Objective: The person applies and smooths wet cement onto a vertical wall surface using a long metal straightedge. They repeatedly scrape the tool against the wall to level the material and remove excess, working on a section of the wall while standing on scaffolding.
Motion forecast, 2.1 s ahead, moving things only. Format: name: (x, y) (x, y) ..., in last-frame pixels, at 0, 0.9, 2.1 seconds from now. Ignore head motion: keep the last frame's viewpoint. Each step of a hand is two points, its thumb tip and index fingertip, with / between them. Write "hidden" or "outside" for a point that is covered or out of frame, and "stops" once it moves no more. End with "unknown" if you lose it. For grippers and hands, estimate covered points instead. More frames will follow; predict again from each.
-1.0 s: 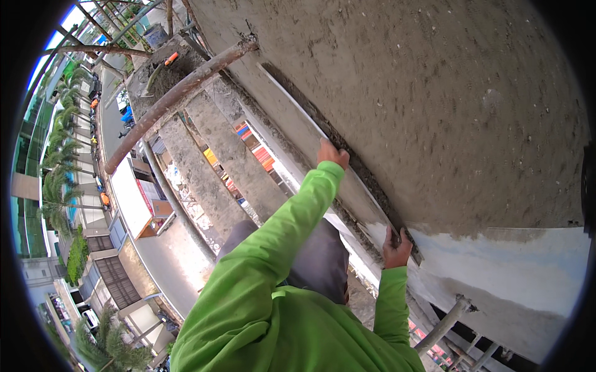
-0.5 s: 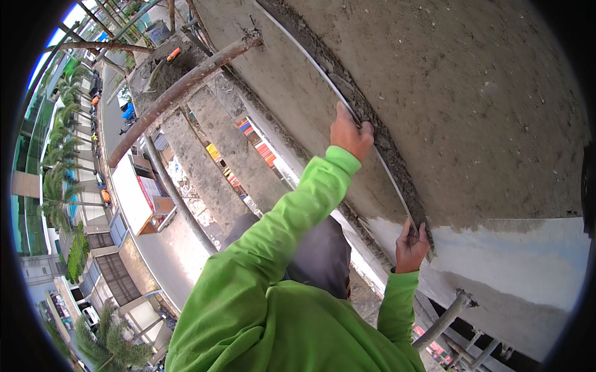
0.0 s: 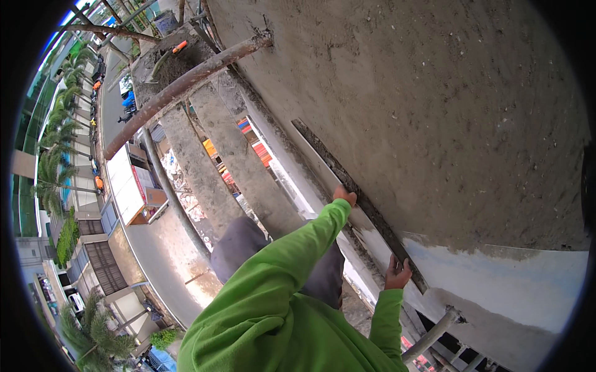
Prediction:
long metal straightedge: (360, 202) (373, 121) (228, 37)
left hand: (350, 190)/(345, 185) (367, 113)/(350, 102) (180, 107)/(171, 97)
right hand: (398, 258)/(403, 255) (431, 233)/(428, 223) (261, 45)/(255, 46)

